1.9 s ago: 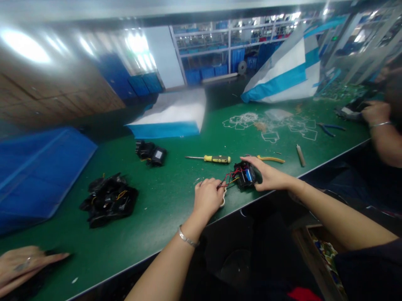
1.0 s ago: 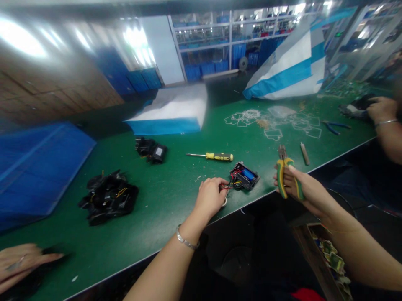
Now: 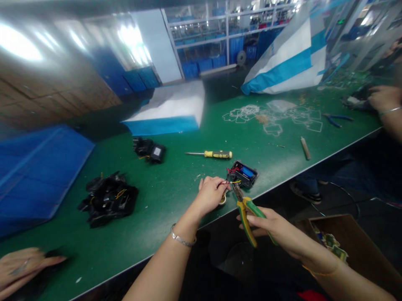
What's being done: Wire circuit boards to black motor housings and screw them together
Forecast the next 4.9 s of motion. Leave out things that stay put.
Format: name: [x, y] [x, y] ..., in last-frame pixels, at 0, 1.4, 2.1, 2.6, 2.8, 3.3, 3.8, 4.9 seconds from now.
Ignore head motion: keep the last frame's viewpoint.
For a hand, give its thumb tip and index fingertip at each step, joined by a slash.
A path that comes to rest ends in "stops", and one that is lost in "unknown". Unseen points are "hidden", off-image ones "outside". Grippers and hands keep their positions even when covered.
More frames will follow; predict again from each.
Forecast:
black motor housing with wires: [243, 175] [243, 175] [243, 175] [243, 175] [243, 175] [249, 167] [253, 166] [235, 170]
circuit board in white frame: [222, 198] [221, 199] [221, 199] [221, 200] [221, 201] [204, 189] [188, 187] [186, 193]
green and yellow cutting pliers: [247, 211] [246, 210] [246, 206] [280, 160] [278, 160] [284, 161] stops
left hand: [226, 183]/[230, 190] [226, 185]/[228, 193] [226, 185]/[228, 194] [226, 185]/[228, 194] [227, 185]/[229, 192] [211, 192]/[215, 185] [193, 199]/[201, 188] [234, 181]/[234, 188]
right hand: [249, 217]/[240, 216] [243, 211]/[241, 214] [242, 211]/[245, 214] [276, 167]/[285, 151] [267, 165]/[274, 148] [245, 177]/[248, 155] [249, 175]/[255, 154] [240, 171]/[239, 158]

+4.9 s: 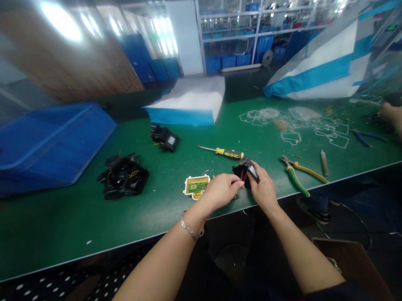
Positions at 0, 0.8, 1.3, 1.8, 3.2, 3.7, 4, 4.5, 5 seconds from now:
black motor housing with wires: [246, 171] [241, 174] [232, 169] [236, 168] [235, 165] [231, 166] [230, 163] [231, 168] [234, 165]
left hand: [243, 183]/[242, 190] [233, 177]/[227, 155] [229, 164]/[227, 156] [236, 168]/[232, 160] [230, 173]/[235, 155] [229, 167]/[227, 158] [226, 164]/[225, 156] [230, 169]/[228, 158] [234, 172]/[232, 158]
right hand: [250, 174]/[251, 161] [246, 167]/[245, 162] [244, 163]/[243, 158] [240, 171]/[245, 171] [237, 176]/[229, 176] [228, 183]/[226, 187] [227, 189]/[227, 193] [229, 186]/[238, 198] [234, 187]/[243, 199]

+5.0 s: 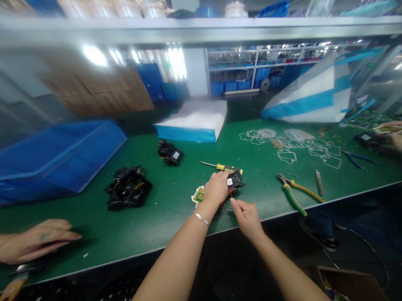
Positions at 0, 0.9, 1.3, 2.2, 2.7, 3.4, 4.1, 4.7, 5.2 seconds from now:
black motor housing with wires: [234, 181] [226, 187] [229, 185] [261, 176] [225, 182] [225, 182] [226, 180] [220, 176] [216, 176]
circuit board in white frame: [200, 196] [200, 196] [200, 196] [200, 196] [200, 196] [200, 196] [200, 196] [200, 196] [218, 210]
left hand: [234, 188]/[232, 175] [223, 184]/[221, 170] [233, 189]/[234, 171] [228, 203]/[230, 188] [229, 183]/[229, 167] [222, 173]/[227, 166] [228, 178]/[228, 170] [224, 176]/[221, 169] [218, 173]/[215, 168]
right hand: [232, 203]/[241, 215] [240, 193]/[237, 203] [239, 196]/[245, 177] [270, 186]/[271, 173] [234, 182]/[231, 169] [234, 183]/[235, 186] [237, 184]/[233, 193] [230, 195]/[229, 201] [220, 213]/[226, 200]

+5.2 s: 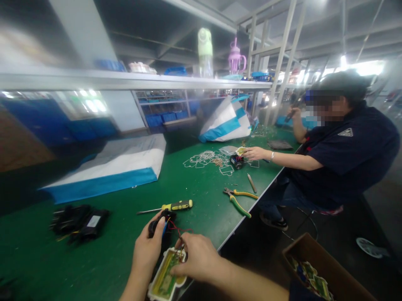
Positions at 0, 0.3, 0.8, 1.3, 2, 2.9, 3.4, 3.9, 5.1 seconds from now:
black motor housing with wires: [163, 225] [161, 228] [162, 232] [167, 232] [165, 229] [165, 227] [154, 222] [155, 228] [149, 232]
circuit board in white frame: [167, 274] [194, 249] [194, 258] [193, 262] [208, 265] [179, 268] outside [201, 222] [201, 222]
left hand: [163, 220]/[160, 214] [164, 225]/[163, 219] [169, 233]/[168, 218] [174, 242]/[171, 217] [170, 239]/[166, 217] [173, 232]/[165, 217] [164, 229]/[154, 213] [157, 241]/[157, 212] [156, 239]/[150, 219]
right hand: [175, 273]/[180, 249] [189, 241]/[192, 237] [185, 238]/[193, 243] [191, 235]/[194, 245] [193, 242]/[206, 251] [174, 217]/[178, 232] [173, 262]/[176, 288] [207, 196]/[209, 202] [162, 255]/[175, 263]

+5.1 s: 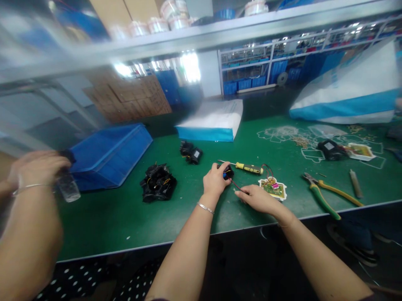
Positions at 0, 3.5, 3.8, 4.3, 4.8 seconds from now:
black motor housing with wires: [332, 150] [332, 150] [332, 150] [333, 147] [350, 128]
circuit board in white frame: [361, 151] [361, 151] [361, 151] [361, 151] [302, 176]
left hand: [230, 180]/[229, 164] [237, 158]/[232, 143] [268, 170]/[267, 154] [262, 190]/[266, 179] [253, 186]/[256, 174]
right hand: [237, 192]/[243, 202] outside [379, 182]/[379, 174] [336, 147]/[347, 145] [354, 121]/[378, 106]

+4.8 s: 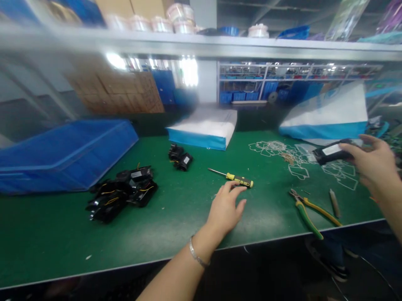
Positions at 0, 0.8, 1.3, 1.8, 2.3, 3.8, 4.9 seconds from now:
green and yellow cutting pliers: [310, 210] [310, 210] [310, 210] [310, 210] [302, 202] [258, 251] [257, 247]
black motor housing with wires: [333, 152] [257, 201] [259, 206] [262, 209] [256, 207] stops
circuit board in white frame: [289, 190] [225, 214] [221, 220] [217, 217] [219, 221] [215, 224] [215, 225]
left hand: [243, 201]/[247, 189] [226, 207]/[231, 196] [232, 218]/[226, 209] [227, 195]/[224, 200] [229, 203]/[237, 204] [235, 228]/[236, 205] [234, 228]/[237, 205]
right hand: [336, 146]/[355, 136] [259, 186]/[252, 175] [267, 194]/[260, 184] [264, 195]/[257, 192] [289, 202]/[297, 190] [260, 255]/[252, 253] [257, 251]/[248, 239]

